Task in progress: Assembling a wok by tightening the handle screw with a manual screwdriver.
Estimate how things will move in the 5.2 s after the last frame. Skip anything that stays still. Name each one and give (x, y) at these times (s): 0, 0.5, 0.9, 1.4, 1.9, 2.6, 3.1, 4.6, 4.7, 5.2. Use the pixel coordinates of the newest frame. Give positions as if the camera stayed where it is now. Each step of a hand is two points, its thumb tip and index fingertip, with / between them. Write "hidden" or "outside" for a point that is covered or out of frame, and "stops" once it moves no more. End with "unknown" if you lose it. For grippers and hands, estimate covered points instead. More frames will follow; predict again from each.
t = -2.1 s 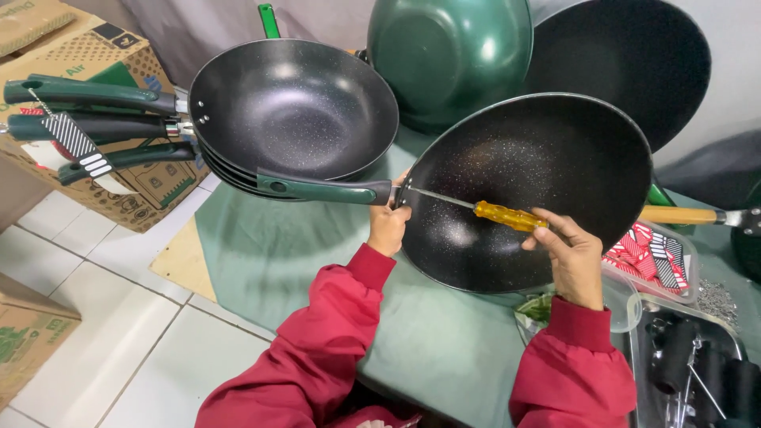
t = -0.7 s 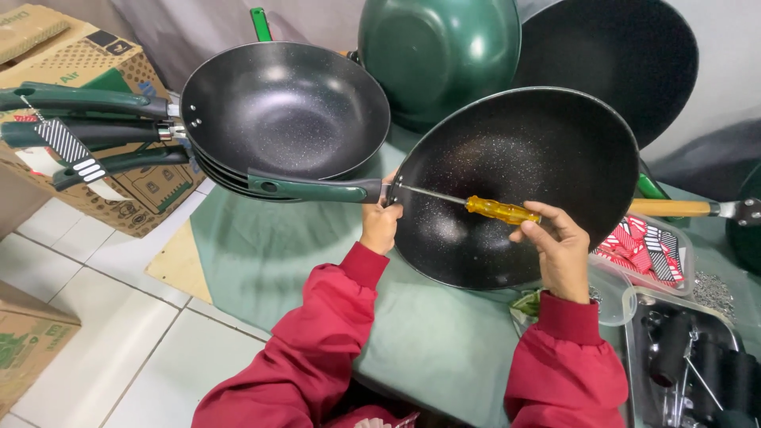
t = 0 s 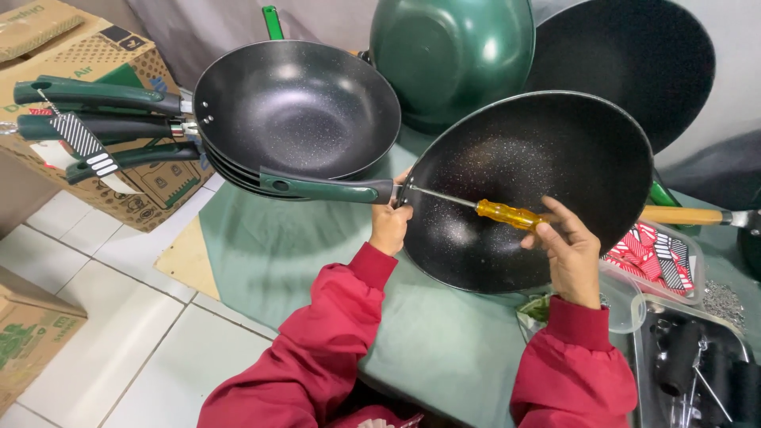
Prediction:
left hand: (411, 210)/(416, 167) (413, 207)/(415, 167) (415, 206)/(417, 167) (417, 206)/(417, 170) (415, 210)/(419, 168) (419, 213)/(421, 170) (417, 209)/(419, 169) (396, 186)/(413, 168) stops

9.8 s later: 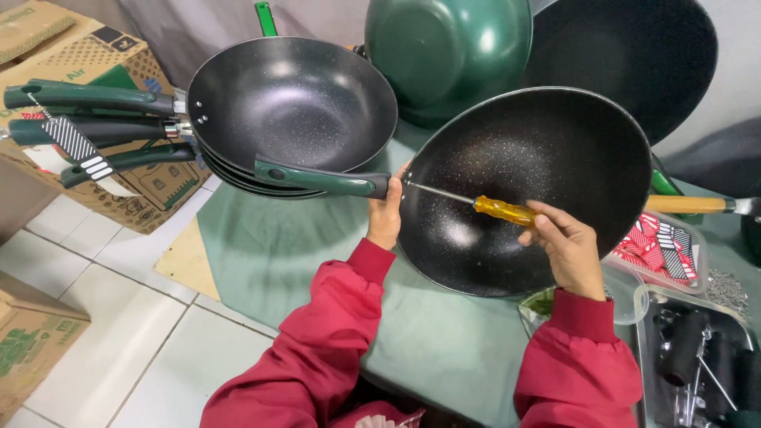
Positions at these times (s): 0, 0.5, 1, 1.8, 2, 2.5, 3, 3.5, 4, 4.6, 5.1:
black speckled wok with green handle: (523, 190) (532, 196) (534, 202) stops
left hand: (393, 178)/(409, 160) (403, 164)/(417, 151) (416, 155)/(429, 146) (410, 165)/(420, 155) (412, 167)/(422, 158) (412, 168)/(422, 159) (411, 170)/(421, 160) (410, 170)/(420, 161) (409, 171)/(420, 162) stops
right hand: (539, 218)/(533, 203) (535, 234)/(536, 212) (536, 237)/(537, 217) (542, 235)/(544, 212) (549, 231)/(551, 214) (551, 231)/(547, 216) (549, 231)/(542, 219) (553, 231)/(551, 212) stops

